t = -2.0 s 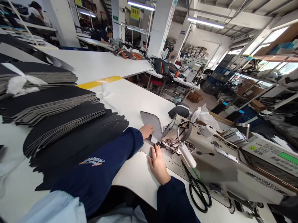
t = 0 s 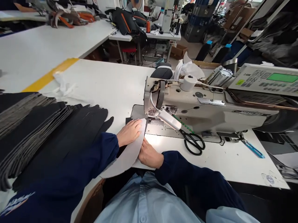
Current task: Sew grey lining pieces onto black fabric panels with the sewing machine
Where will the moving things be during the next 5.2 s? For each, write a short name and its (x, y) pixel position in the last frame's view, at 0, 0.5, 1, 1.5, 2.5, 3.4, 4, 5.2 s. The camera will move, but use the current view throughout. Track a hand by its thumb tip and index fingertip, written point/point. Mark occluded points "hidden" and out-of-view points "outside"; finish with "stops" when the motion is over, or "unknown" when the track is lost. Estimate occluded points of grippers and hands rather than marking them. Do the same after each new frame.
grey-backed black panel with sewn edge strip: (128, 123) (131, 122) (132, 123) (132, 129) (135, 110) (134, 106) (131, 104) (142, 120)
long curved grey lining piece: (129, 152) (132, 151) (134, 150) (140, 145) (143, 128) (147, 122) (138, 94) (125, 100)
left hand: (140, 130)/(142, 128) (144, 129)/(147, 123) (141, 130)/(148, 126) (135, 149)/(144, 146) (140, 128)/(145, 127) (144, 128)/(144, 128) (146, 127)/(149, 126) (141, 103)/(142, 100)
right hand: (136, 151)/(131, 148) (137, 153)/(133, 148) (142, 153)/(140, 151) (138, 167)/(135, 165) (144, 138)/(144, 140) (142, 139)/(139, 135) (142, 139)/(139, 135) (143, 135)/(142, 128)

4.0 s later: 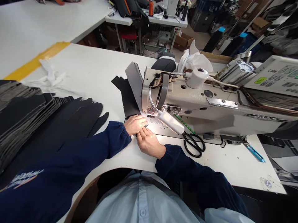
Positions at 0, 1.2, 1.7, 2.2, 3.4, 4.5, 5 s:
grey-backed black panel with sewn edge strip: (128, 99) (140, 117) (93, 122) hidden hidden hidden hidden
long curved grey lining piece: (136, 88) (124, 94) (26, 88) hidden hidden hidden hidden
curved black fabric strip: hidden hidden hidden (80, 150) (108, 167) (115, 163) (116, 163)
wide grey-backed black fabric panel: hidden hidden hidden outside (106, 142) (127, 125) (128, 123)
left hand: (144, 125)/(147, 124) (139, 99)/(140, 95) (84, 96)/(84, 93) unknown
right hand: (139, 138)/(136, 133) (140, 134)/(139, 125) (138, 153)/(129, 150) (85, 154)/(77, 152) (119, 152)/(120, 148) (123, 150)/(123, 141) (125, 150)/(125, 142)

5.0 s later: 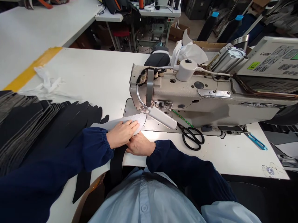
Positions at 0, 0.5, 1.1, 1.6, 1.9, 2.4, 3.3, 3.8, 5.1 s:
curved black fabric strip: (117, 162) (116, 163) (120, 162) (133, 157) (136, 154) (139, 137) (142, 137) (144, 134) (142, 116)
wide grey-backed black fabric panel: (126, 123) (125, 123) (124, 123) (124, 122) (121, 121) (125, 116) (132, 115) (133, 114) (128, 89)
left hand: (128, 133)/(139, 126) (127, 133)/(138, 125) (129, 132)/(140, 124) (134, 129)/(140, 121) (138, 126)/(142, 117) (125, 124)/(135, 121) (132, 137)/(141, 132) (134, 132)/(140, 136) (135, 114)/(142, 113)
right hand: (124, 149)/(125, 142) (124, 149)/(124, 141) (128, 150)/(126, 140) (135, 151)/(134, 137) (138, 155)/(136, 139) (136, 157)/(136, 140) (138, 154)/(134, 148) (135, 151)/(132, 144) (132, 133)/(133, 123)

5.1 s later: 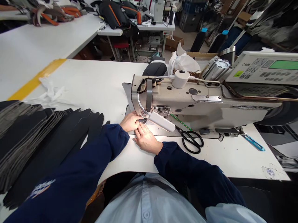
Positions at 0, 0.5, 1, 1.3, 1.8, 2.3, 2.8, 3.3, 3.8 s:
curved black fabric strip: (142, 121) (141, 120) (130, 130) (128, 136) (134, 131) hidden hidden hidden hidden
wide grey-backed black fabric panel: (129, 96) (124, 122) (117, 155) (108, 163) (112, 156) (122, 129) (123, 125) (126, 124) (127, 127)
long curved grey lining piece: hidden hidden hidden (19, 131) (24, 140) (122, 160) (126, 155) (129, 155) (132, 152)
right hand: (133, 138)/(134, 129) (136, 137)/(134, 129) (126, 152)/(120, 149) (130, 155)/(126, 157) (134, 153)/(122, 152) (131, 155)/(127, 151) (132, 159)/(128, 152) (134, 159)/(132, 154) (136, 162)/(134, 159)

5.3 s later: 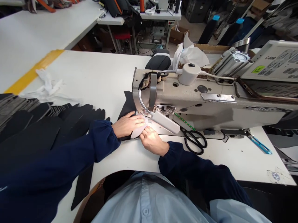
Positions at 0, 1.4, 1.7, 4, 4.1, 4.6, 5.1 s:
wide grey-backed black fabric panel: (128, 107) (123, 104) (123, 101) hidden hidden hidden hidden
long curved grey lining piece: (139, 128) (128, 89) (125, 87) hidden hidden hidden hidden
curved black fabric strip: (85, 177) hidden hidden (77, 179) (79, 173) (97, 179) (116, 163)
wide grey-backed black fabric panel: hidden hidden hidden outside outside outside (56, 118)
left hand: (136, 126)/(142, 126) (143, 124)/(143, 125) (141, 124)/(142, 125) unknown
right hand: (141, 136)/(140, 137) (138, 138)/(134, 133) (136, 135)/(135, 129) (97, 157)/(87, 155) (97, 157)/(90, 156) (110, 170)/(106, 169) (124, 158)/(115, 147)

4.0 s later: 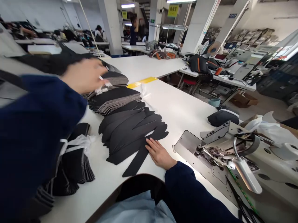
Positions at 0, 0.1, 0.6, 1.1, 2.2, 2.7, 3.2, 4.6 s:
curved black fabric strip: (141, 155) (141, 152) (154, 167) (164, 167) (163, 173) (161, 175) (164, 171) (183, 174)
wide grey-backed black fabric panel: (116, 95) (118, 92) (124, 93) (160, 115) (182, 146) (181, 145) (179, 144) (180, 140)
left hand: (104, 73)/(101, 67) (121, 92)/(118, 86) (125, 93)/(119, 94) (163, 112)/(167, 108) (187, 156)/(193, 154) (188, 156)/(192, 155) (180, 155)/(186, 157) (186, 149)/(190, 149)
right hand: (151, 151)/(146, 145) (150, 151)/(145, 147) (158, 168)/(154, 165) (164, 169)/(164, 155) (169, 165)/(170, 156) (168, 165)/(169, 155) (169, 165)/(170, 156) (179, 178)/(182, 164)

